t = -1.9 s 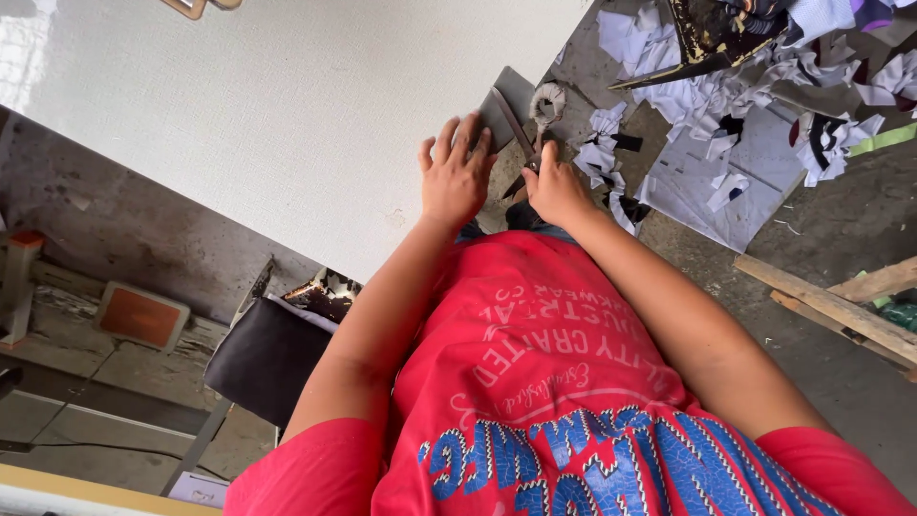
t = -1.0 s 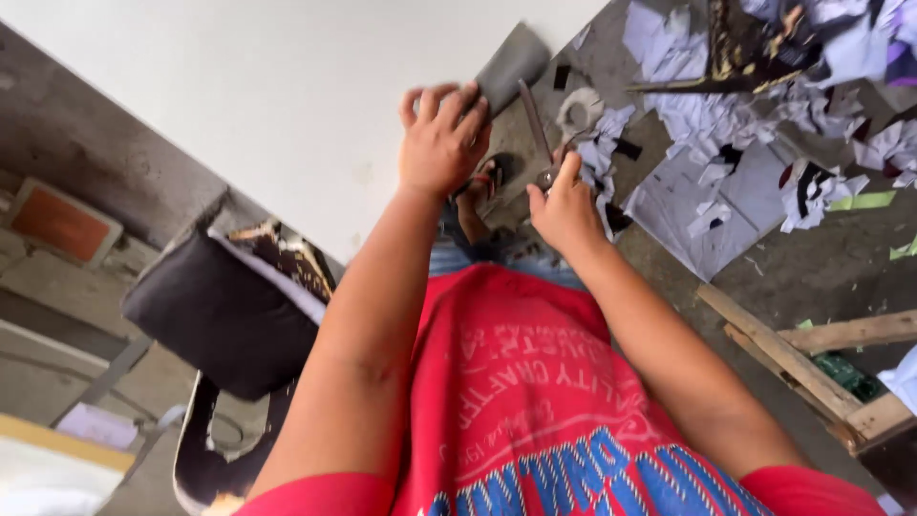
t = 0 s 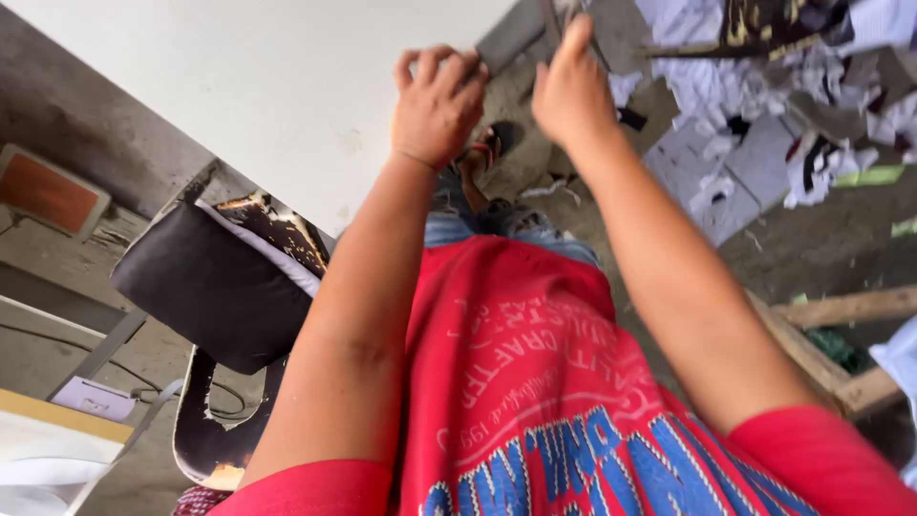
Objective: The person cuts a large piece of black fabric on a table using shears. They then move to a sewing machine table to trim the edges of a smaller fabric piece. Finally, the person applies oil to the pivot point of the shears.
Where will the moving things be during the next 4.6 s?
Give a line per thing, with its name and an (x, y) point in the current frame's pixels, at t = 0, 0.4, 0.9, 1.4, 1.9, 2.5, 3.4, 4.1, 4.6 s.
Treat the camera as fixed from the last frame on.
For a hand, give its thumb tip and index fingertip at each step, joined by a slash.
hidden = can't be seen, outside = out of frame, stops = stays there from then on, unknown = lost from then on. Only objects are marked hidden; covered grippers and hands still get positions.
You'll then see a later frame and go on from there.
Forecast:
metal tailor's shears: (562, 43) (557, 88) (566, 47) (537, 137) (557, 111) (559, 102) (545, 76) (536, 53) (538, 70)
left hand: (472, 80)/(481, 68) (477, 93)/(484, 72) (477, 90)/(485, 78) (483, 80)/(475, 73) (490, 103)/(478, 76) (477, 98)/(478, 86) (490, 76)/(469, 53) stops
right hand: (538, 71)/(573, 28) (535, 115)/(574, 75) (535, 87)/(574, 49) (521, 167)/(548, 146) (536, 132)/(574, 94) (534, 123)/(567, 93) (521, 113)/(553, 77) (511, 88)/(540, 61) (514, 105)/(548, 71)

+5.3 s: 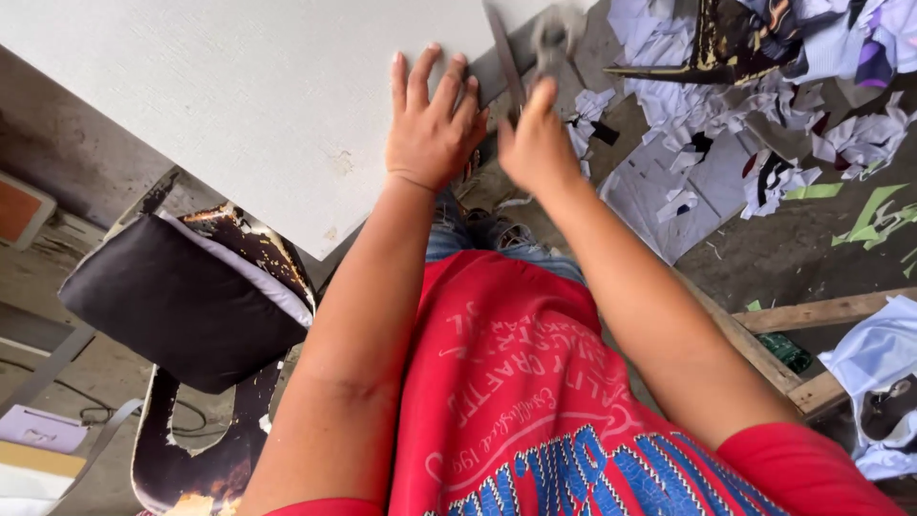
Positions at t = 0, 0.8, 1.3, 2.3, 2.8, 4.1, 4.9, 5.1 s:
metal tailor's shears: (527, 97) (529, 94) (546, 89) (540, 123) (572, 64) (829, 274) (770, 328) (757, 334)
gray sharpening stone: (502, 64) (502, 62) (514, 57) (506, 45) (514, 61) outside (491, 1) (491, 1)
left hand: (488, 100)/(474, 80) (485, 101)/(472, 84) (485, 100)/(473, 82) (482, 99)/(470, 83) (482, 101)/(469, 84) (492, 95)/(434, 29) (879, 312)/(910, 250) (824, 286)/(841, 266)
right hand: (504, 122)/(535, 93) (508, 127)/(537, 95) (520, 127)/(555, 93) (528, 144)/(566, 112) (550, 102)/(590, 65) (840, 312)/(811, 246) (679, 315)/(750, 286) (671, 326)/(741, 305)

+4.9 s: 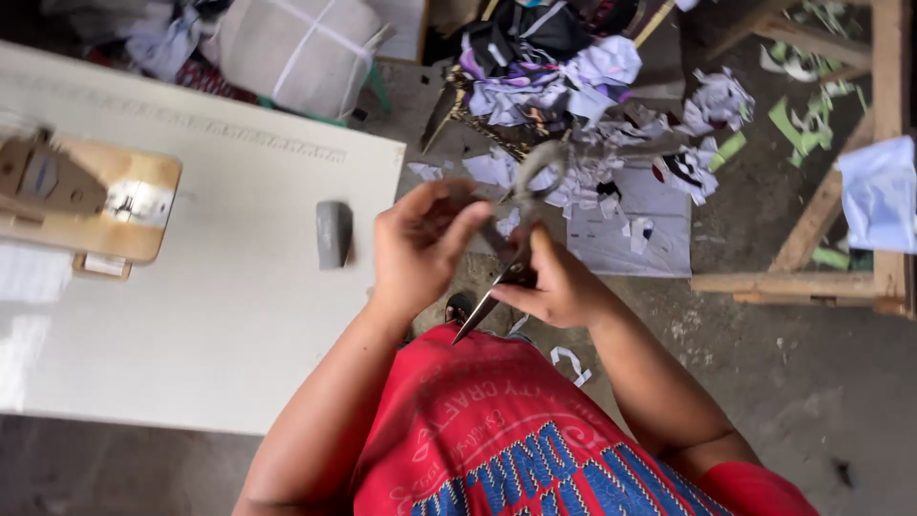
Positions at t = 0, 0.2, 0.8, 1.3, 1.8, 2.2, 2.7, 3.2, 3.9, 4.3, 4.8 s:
metal tailor's shears: (513, 258) (513, 265) (514, 231) (450, 256) (510, 262) (541, 280) (495, 235) (413, 260) (419, 257) (421, 265) (418, 257)
gray sharpening stone: (334, 234) (334, 234) (334, 234) (334, 234) (328, 237) (343, 240) (369, 246) (360, 244) (360, 236) (360, 235) (367, 240)
left hand: (486, 217)/(472, 190) (472, 225)/(474, 213) (470, 310)/(480, 279) (459, 285)/(463, 290) (357, 260)/(333, 243) (368, 269)/(349, 247) (376, 275)/(368, 261) (374, 276)/(359, 269) (396, 296)/(379, 268) (390, 292)/(376, 270) (385, 294)/(378, 274)
right hand: (500, 290)/(515, 248) (494, 299)/(513, 260) (508, 241)/(523, 225) (436, 258)/(437, 237) (496, 269)/(504, 266) (524, 263)/(545, 233) (479, 206)/(480, 190) (400, 265)/(389, 256) (406, 264)/(396, 256) (403, 270)/(395, 263) (402, 260)/(394, 252)

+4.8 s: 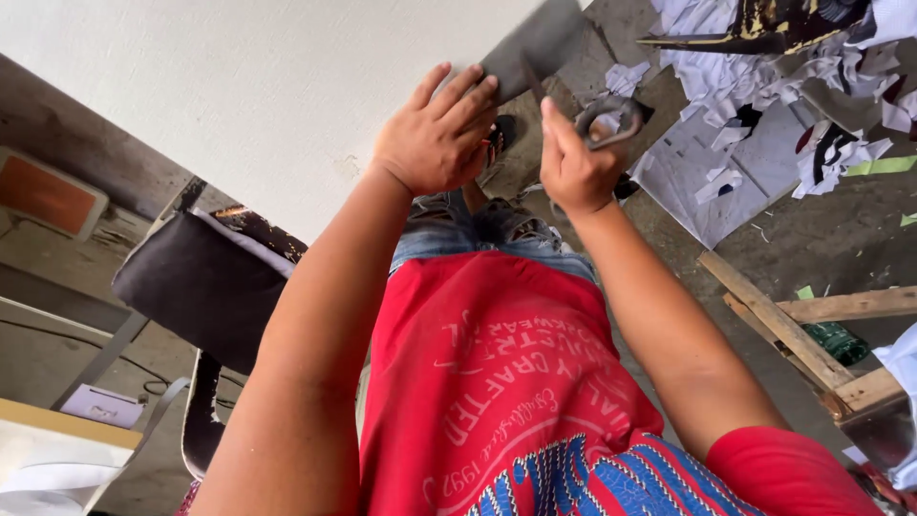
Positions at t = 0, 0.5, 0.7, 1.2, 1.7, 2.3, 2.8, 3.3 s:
metal tailor's shears: (573, 129) (571, 103) (571, 36) (571, 124) (599, 44) (615, 47) (573, 86) (585, 115)
gray sharpening stone: (532, 50) (530, 33) (502, 33) (526, 52) (519, 49) (528, 50) stops
left hand: (492, 143)/(501, 108) (492, 134)/(508, 95) (490, 142)/(506, 91) (489, 133)/(504, 93) (489, 138)/(502, 99) stops
right hand: (549, 115)/(548, 96) (543, 91)/(542, 71) (564, 10)/(561, 16) (549, 114)/(550, 97) (628, 5)/(633, 43) (592, 54)/(593, 49) (547, 89)/(546, 63) (561, 105)/(562, 82)

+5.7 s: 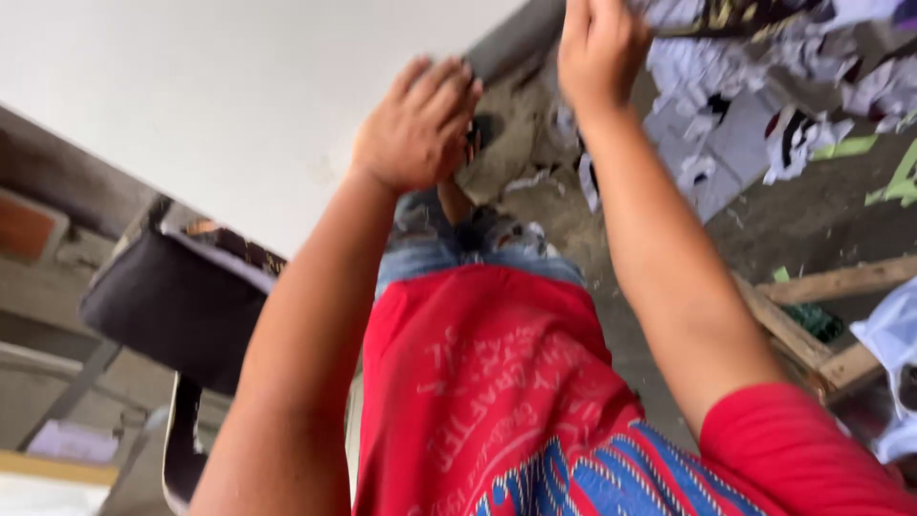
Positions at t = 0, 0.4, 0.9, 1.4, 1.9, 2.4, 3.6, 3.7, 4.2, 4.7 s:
metal tailor's shears: hidden (547, 37) (558, 46) (586, 51) (621, 56) (584, 75) outside outside (595, 31) (576, 51)
gray sharpening stone: (513, 40) (499, 32) (488, 38) (497, 34) (507, 12) (507, 3) outside (510, 15) (515, 25) (508, 27)

